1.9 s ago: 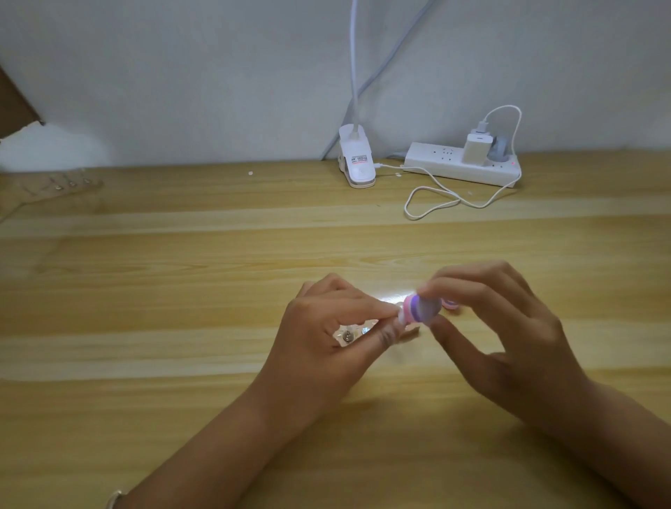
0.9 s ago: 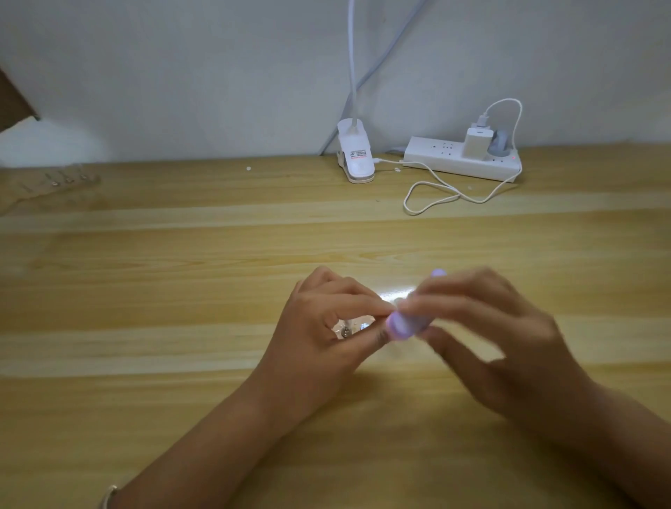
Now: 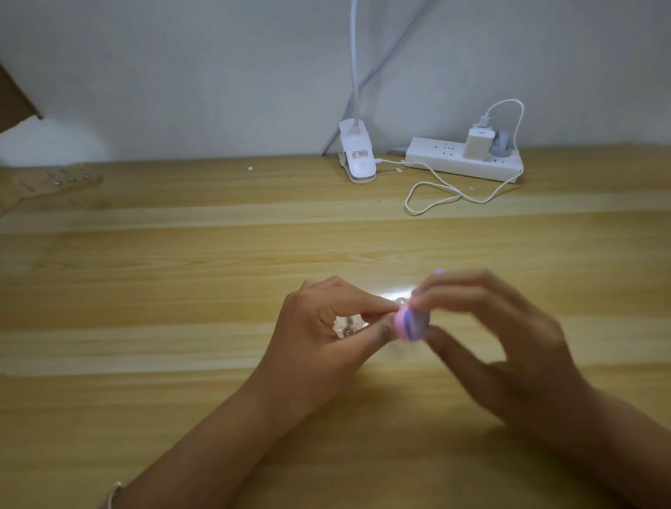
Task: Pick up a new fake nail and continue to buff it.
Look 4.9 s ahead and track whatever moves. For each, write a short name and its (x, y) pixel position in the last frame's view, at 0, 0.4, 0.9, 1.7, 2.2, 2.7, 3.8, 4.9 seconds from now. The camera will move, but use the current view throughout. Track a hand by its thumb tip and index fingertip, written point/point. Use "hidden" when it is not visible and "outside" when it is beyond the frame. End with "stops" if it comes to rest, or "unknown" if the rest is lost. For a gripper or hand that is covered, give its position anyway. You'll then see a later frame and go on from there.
pink and purple nail buffer: (412, 323) (420, 307) (408, 330) (471, 268) (417, 267) (413, 242) (410, 252) (408, 289)
fake nail on small metal stand: hidden (403, 312) (369, 289) (326, 259) (351, 274) (363, 278) (372, 294) (382, 299)
left hand: (413, 323)/(413, 311) (412, 323)/(412, 316) (411, 323)/(416, 323) (327, 265)/(336, 266) (351, 284)/(356, 274) (360, 288)/(366, 275) (368, 291)/(377, 290) (379, 302)/(387, 296)
right hand: (428, 318)/(419, 301) (436, 305)/(421, 296) (424, 320)/(415, 304) (462, 278)/(444, 268) (390, 295)/(379, 290) (375, 277)/(379, 279) (367, 299)/(374, 297) (410, 300)/(404, 281)

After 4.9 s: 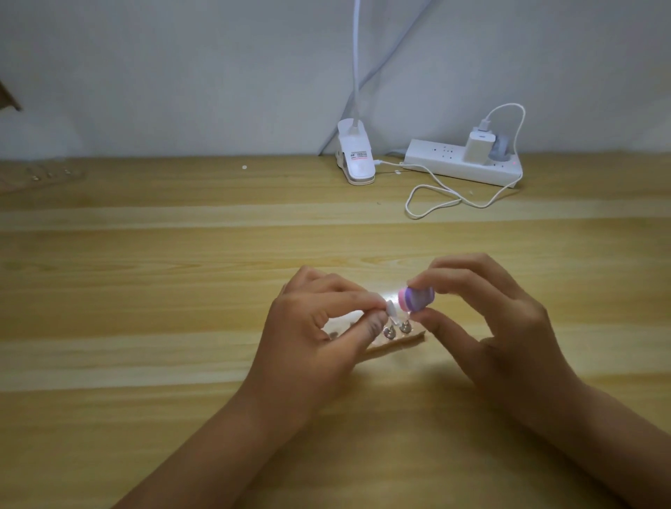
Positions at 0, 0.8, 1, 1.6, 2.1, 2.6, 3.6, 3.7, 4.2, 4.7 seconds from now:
pink and purple nail buffer: (416, 298) (411, 320) (409, 324) (414, 326) (422, 304) (400, 333) (417, 313) (400, 340) (431, 290) (424, 295)
fake nail on small metal stand: (390, 309) (391, 316) (392, 316) (396, 316) (398, 316) hidden hidden hidden (394, 308) (385, 326)
left hand: (387, 312)/(395, 306) (398, 325)/(404, 312) (400, 324)/(404, 311) (403, 330)/(412, 317) (396, 325)/(404, 317) (406, 328)/(411, 311) (408, 329)/(409, 313) (408, 331)/(410, 315) (397, 321)/(400, 314) (385, 331)/(388, 327)
right hand: (418, 309)/(412, 290) (419, 322)/(408, 302) (416, 324)/(407, 302) (422, 325)/(410, 313) (428, 310)/(417, 288) (411, 325)/(400, 303) (423, 315)/(416, 289) (410, 335)/(402, 308) (429, 301)/(432, 282) (427, 307)/(424, 285)

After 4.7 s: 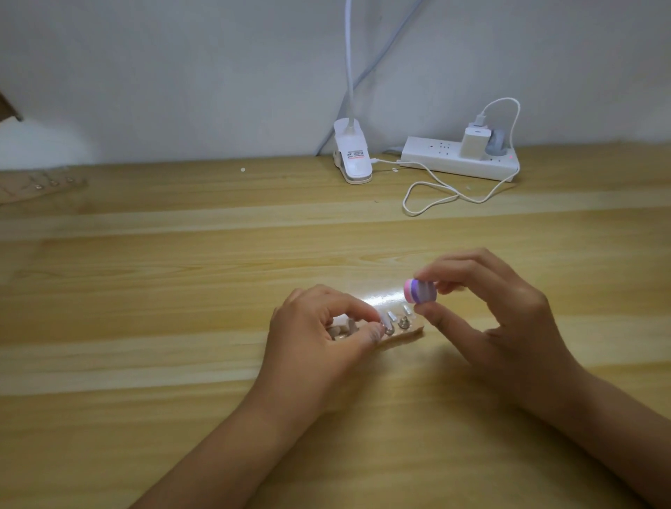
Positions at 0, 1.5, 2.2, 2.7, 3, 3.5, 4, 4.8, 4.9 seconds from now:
pink and purple nail buffer: (420, 291) (422, 283) (395, 322) (404, 306) (402, 319) (424, 289) (401, 309) (398, 325) (419, 292)
fake nail on small metal stand: (391, 324) (388, 316) (388, 313) (387, 311) (390, 309) (393, 307) (387, 317) (395, 311) (396, 311)
left hand: (383, 327)/(386, 323) (396, 315)/(401, 312) (394, 313)/(399, 315) (391, 313)/(404, 311) (393, 311)/(406, 313) (393, 312)/(406, 319) (394, 312)/(396, 317) (398, 316)/(401, 316) (398, 313)/(405, 314)
right hand: (423, 302)/(420, 281) (424, 298)/(421, 281) (414, 316)/(397, 297) (418, 306)/(403, 287) (417, 311)/(402, 297) (436, 290)/(425, 275) (423, 307)/(403, 287) (416, 318)/(401, 297) (433, 295)/(422, 275)

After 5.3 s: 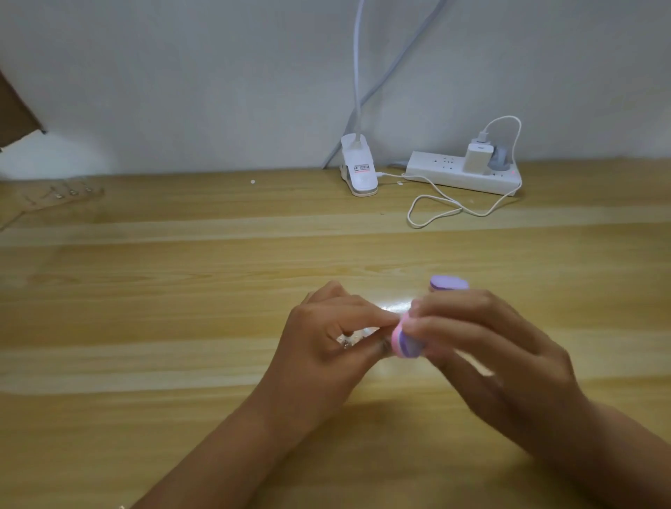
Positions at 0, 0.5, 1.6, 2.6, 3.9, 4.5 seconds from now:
pink and purple nail buffer: (408, 341) (426, 313) (418, 307) (446, 327) (415, 320) (420, 315)
fake nail on small metal stand: (403, 321) (407, 322) (389, 324) (383, 328) hidden hidden
fake nail on small metal stand: (401, 332) (401, 332) (401, 332) (401, 332) (400, 321) (403, 316)
left hand: (408, 335)/(420, 325) (415, 334)/(420, 331) (399, 335)/(401, 334) (398, 345)/(387, 341) (405, 323)/(415, 318) (401, 319)/(416, 317)
right hand: (427, 330)/(410, 313) (436, 313)/(424, 299) (429, 306)/(419, 296) (402, 335)/(404, 320) (433, 311)/(407, 292) (437, 311)/(416, 286)

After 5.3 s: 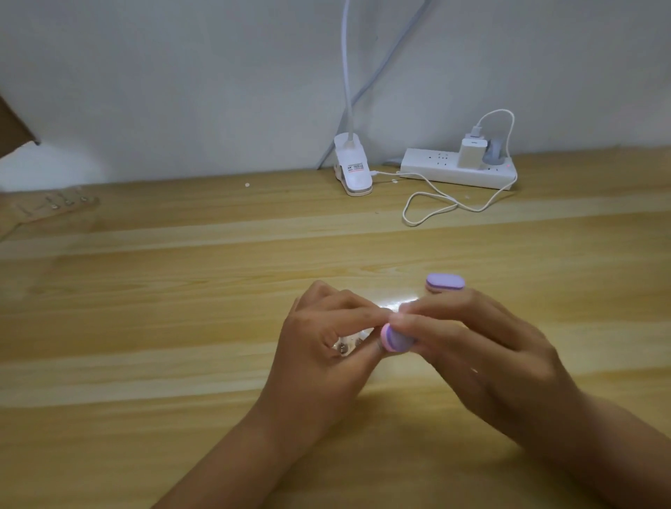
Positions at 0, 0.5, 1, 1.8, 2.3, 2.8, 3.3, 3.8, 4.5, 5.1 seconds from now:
pink and purple nail buffer: (397, 337) (420, 311) (424, 305) (408, 347) (426, 312) (413, 320) (415, 308) (405, 325) (445, 321) (444, 324)
left hand: (408, 326)/(413, 315) (399, 329)/(405, 322) (403, 328)/(405, 322) (389, 329)/(410, 352) (399, 328)/(405, 338) (401, 327)/(412, 316) (392, 325)/(398, 317) (397, 328)/(403, 317) (409, 332)/(409, 315) (389, 349)/(383, 333)
right hand: (418, 326)/(401, 310) (431, 312)/(417, 290) (437, 309)/(421, 292) (424, 335)/(410, 315) (436, 314)/(418, 296) (427, 315)/(412, 298) (426, 308)/(411, 292) (417, 317)/(405, 300) (402, 322)/(395, 305) (396, 336)/(390, 310)

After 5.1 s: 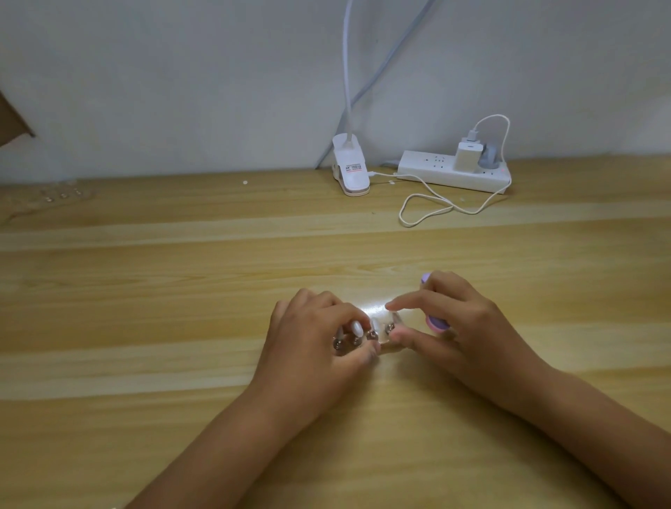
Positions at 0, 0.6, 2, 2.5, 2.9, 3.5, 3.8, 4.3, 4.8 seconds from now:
pink and purple nail buffer: (438, 322) (443, 323) (408, 308) (413, 306) (401, 318) (409, 309) (418, 304) (412, 329) (429, 334)
fake nail on small metal stand: (392, 326) (387, 328) (385, 312) (389, 318) (384, 319) (398, 325) (396, 317) (397, 328) (393, 321)
left hand: (384, 346)/(378, 330) (400, 338)/(389, 327) (404, 327)/(401, 315) (395, 326)/(400, 321) (392, 327)/(402, 325) (394, 322)/(404, 323) (394, 319)/(404, 319) (404, 332)/(406, 327) (393, 330)/(403, 322)
right hand: (391, 333)/(386, 308) (400, 326)/(389, 313) (414, 309)/(407, 296) (411, 312)/(414, 296) (410, 316)/(401, 298) (430, 310)/(416, 286) (429, 301)/(419, 285) (421, 318)/(411, 306) (402, 341)/(388, 316)

